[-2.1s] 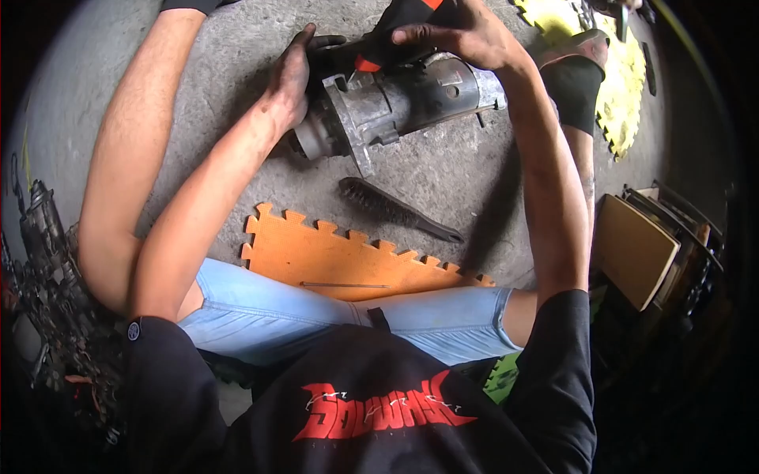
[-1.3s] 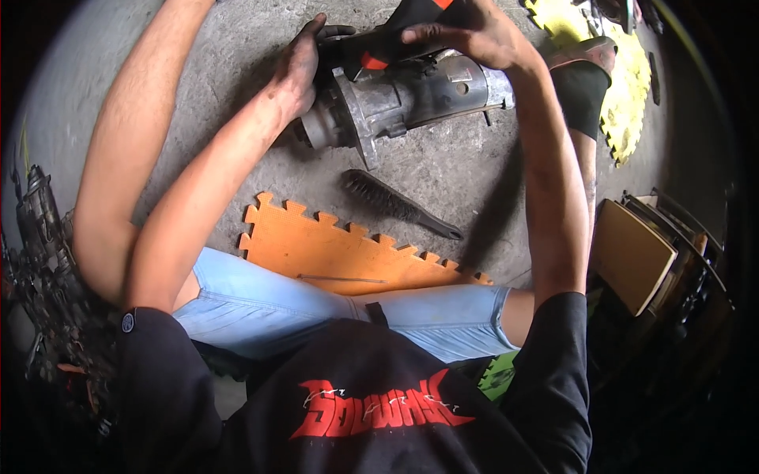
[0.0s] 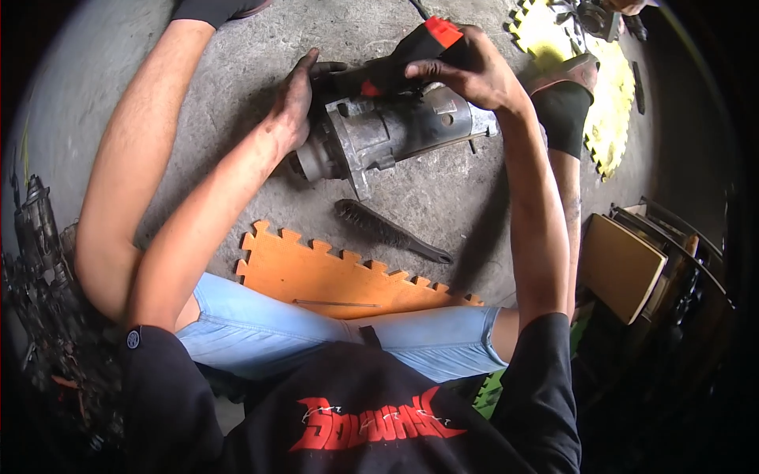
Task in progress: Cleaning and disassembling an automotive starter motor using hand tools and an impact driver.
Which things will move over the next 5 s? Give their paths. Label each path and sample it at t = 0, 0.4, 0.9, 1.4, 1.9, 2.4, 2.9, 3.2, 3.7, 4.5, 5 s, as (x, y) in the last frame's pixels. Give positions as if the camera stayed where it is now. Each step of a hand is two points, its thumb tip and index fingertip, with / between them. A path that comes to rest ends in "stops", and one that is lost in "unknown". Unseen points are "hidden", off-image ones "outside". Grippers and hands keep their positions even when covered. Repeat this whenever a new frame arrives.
black and orange utility knife: (409, 56) (412, 65) (411, 62) (410, 59) (434, 64) (454, 132) (405, 152) (397, 156) (409, 151) (427, 110) (433, 106)
left hand: (313, 52)/(349, 69) (316, 51)/(350, 69) (318, 49)/(350, 67) (316, 51)/(349, 69) (310, 50)/(345, 68) (338, 55)/(353, 66) (340, 56)/(350, 66) (341, 58)/(350, 66) (335, 56)/(342, 64) (339, 55)/(348, 67) (344, 52)/(355, 67)
right hand: (409, 72)/(422, 51) (413, 76)/(420, 62) (411, 75)/(410, 60) (406, 74)/(415, 56) (435, 74)/(437, 50) (431, 141)/(442, 115) (388, 151)/(400, 119) (383, 158)/(391, 128) (390, 151)/(403, 124) (426, 122)/(422, 94) (429, 120)/(437, 84)

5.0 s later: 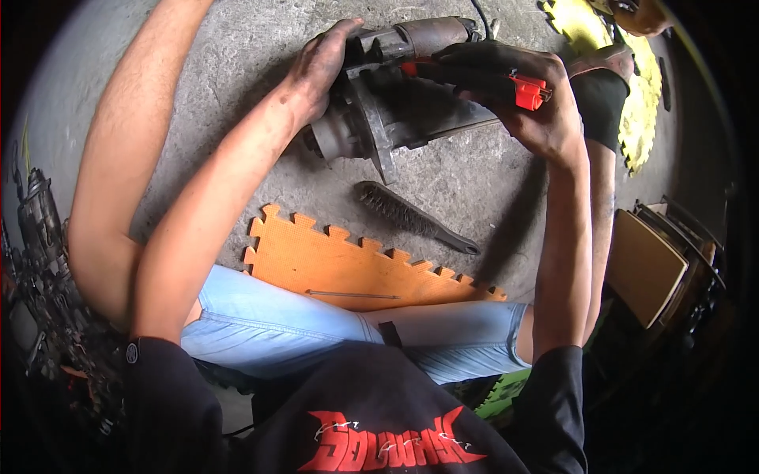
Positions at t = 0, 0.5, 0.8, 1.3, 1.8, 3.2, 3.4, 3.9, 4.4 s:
black and orange utility knife: (468, 79) (465, 43) (460, 35) (461, 31) (463, 34) (471, 45) (466, 48) (448, 21) (434, 14)
right hand: (464, 94)/(473, 55) (463, 59)/(461, 36) (463, 58)/(463, 36) (455, 47)/(455, 33) (460, 55)/(462, 36) (462, 63)/(458, 41) (457, 72)/(459, 53) (441, 38)/(444, 0) (435, 28)/outside

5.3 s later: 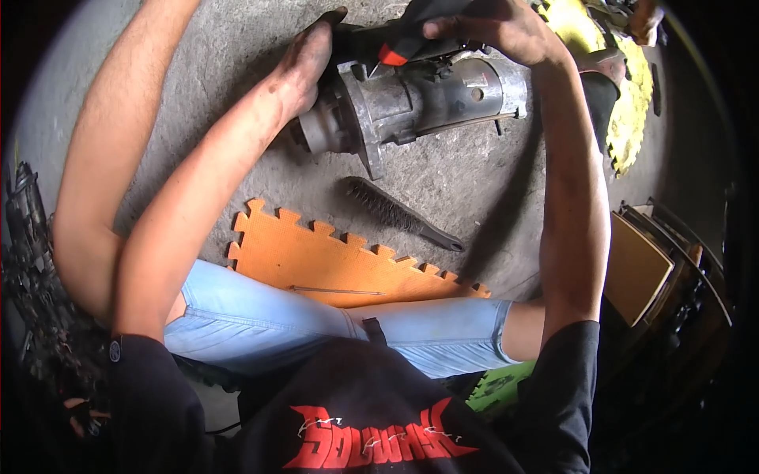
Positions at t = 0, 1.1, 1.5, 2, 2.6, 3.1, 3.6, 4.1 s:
grey metal starter motor: (403, 95) (409, 92) (410, 85) (418, 89) (418, 89) (418, 89) (418, 89) (408, 89)
black and orange utility knife: (421, 26) (461, 19) (505, 84) (465, 180) (458, 169) stops
long thin metal bolt: (336, 290) (336, 290) (336, 290) (336, 290) (336, 290) (310, 286) (356, 237) (452, 136)
left hand: (339, 11)/(377, 35) (351, 5)/(361, 23) (340, 12)/(357, 35) (291, 24)/(296, 41) (175, 90)/(207, 85) (291, 59)/(314, 72) (356, 6)/(362, 7) (393, 13)/(383, 38)
right hand: (425, 31)/outside (460, 38)/outside (485, 89)/(493, 64) (472, 188)/(473, 174) (415, 267)/(409, 258) (339, 298)/(337, 290) (412, 289)/(408, 264) (438, 116)/(435, 99)

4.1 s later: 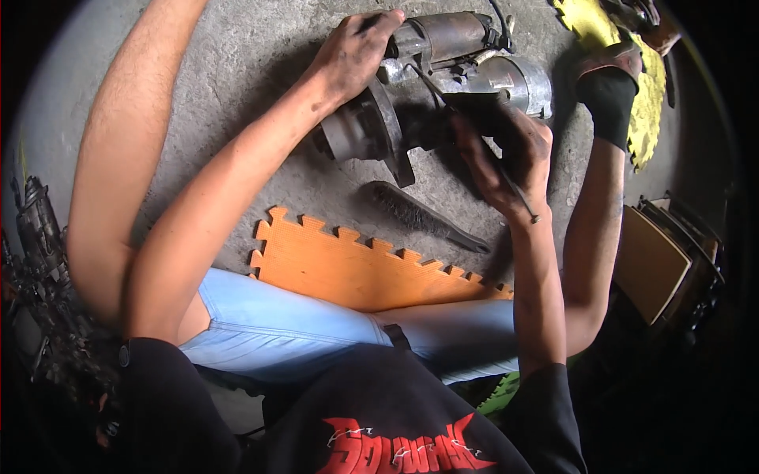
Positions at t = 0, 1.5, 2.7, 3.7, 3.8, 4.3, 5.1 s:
long thin metal bolt: (477, 142) (523, 71) (492, 36) (488, 23) (482, 28) (481, 28) (509, 67)
left hand: (407, 13)/(396, 39) (393, 9)/(391, 20) (392, 9)/(385, 19) (383, 20)/(401, 32) (380, 18)/(396, 27) (378, 15)/(391, 23) (393, 17)/(399, 33)
right hand: (461, 121)/(456, 102) (478, 66)/(460, 48) (445, 46)/(430, 21) (434, 29)/(419, 12) (437, 30)/(425, 15) (437, 28)/(426, 15) (457, 49)/(447, 31)

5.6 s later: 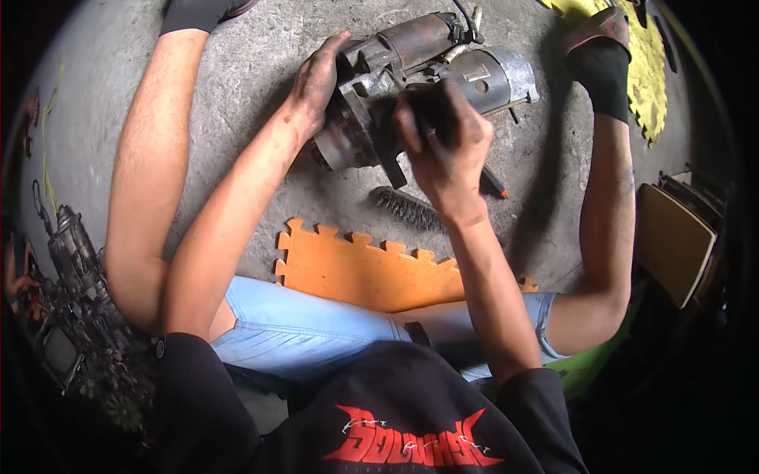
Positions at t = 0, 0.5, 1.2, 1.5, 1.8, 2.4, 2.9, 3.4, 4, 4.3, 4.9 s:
long thin metal bolt: (447, 110) (426, 162) (424, 149) (427, 157) (435, 158) (440, 143) (421, 152) (426, 140) (438, 153) (422, 118) (415, 118)
left hand: (342, 30)/(362, 43) (341, 32)/(358, 44) (344, 33)/(363, 47) (347, 31)/(365, 44) (351, 31)/(365, 44) (346, 33)/(357, 43) (346, 31)/(365, 44) (355, 33)/(370, 38) (355, 36)/(372, 45) (353, 36)/(371, 48) (364, 34)/(387, 46)
right hand: (401, 102)/(417, 104) (395, 109)/(407, 105) (397, 108)/(410, 109) (381, 116)/(391, 113) (403, 107)/(415, 105) (394, 113)/(403, 111) (383, 108)/(390, 107) (399, 107)/(410, 100) (396, 119)/(407, 111) (375, 81)/(372, 70) (374, 83)/(371, 75)

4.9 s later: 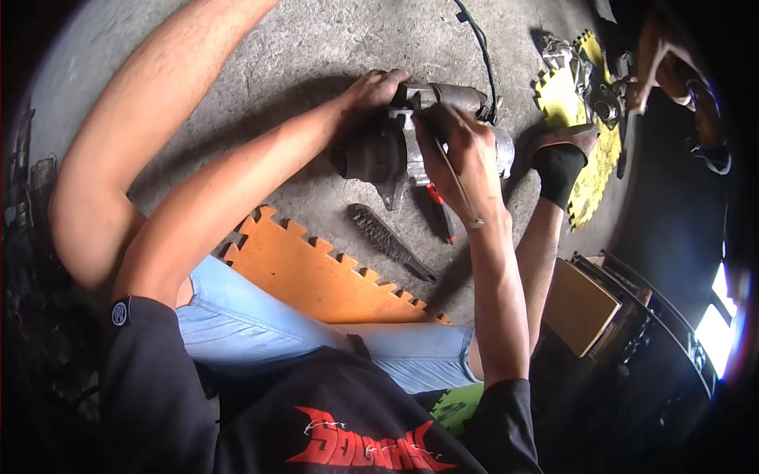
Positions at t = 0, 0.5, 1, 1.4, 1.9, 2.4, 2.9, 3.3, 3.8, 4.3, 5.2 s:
grey metal starter motor: (415, 140) (424, 140) (417, 138) (418, 139) (421, 142) (420, 139) (437, 146) (434, 142) (434, 144) (425, 137) (443, 143)
long thin metal bolt: (448, 166) (490, 170) (452, 172) (462, 180) (483, 191) (400, 231) (335, 261) stops
black wire brush: (390, 242) (390, 242) (390, 242) (390, 242) (390, 242) (390, 242) (406, 258) (438, 280) (447, 83) (422, 91) (453, 105)
left hand: (407, 76)/(413, 92) (416, 77)/(414, 91) (416, 79)/(410, 91) (413, 78)/(411, 92) (414, 78)/(410, 93) (403, 68)/(393, 59) (423, 149)/(393, 109) (409, 180)/(373, 98) (406, 192)/(411, 103) (395, 183)/(389, 106) (406, 191)/(396, 99)
right hand: (422, 125)/(421, 117) (466, 141)/(464, 135) (435, 131)/(440, 129) (438, 132)/(445, 132) (447, 159)/(449, 154) (382, 287)/(375, 267) (411, 278)/(442, 247) (445, 309)/(449, 289) (456, 132)/(451, 82) (435, 156)/(426, 102) (452, 163)/(462, 108)

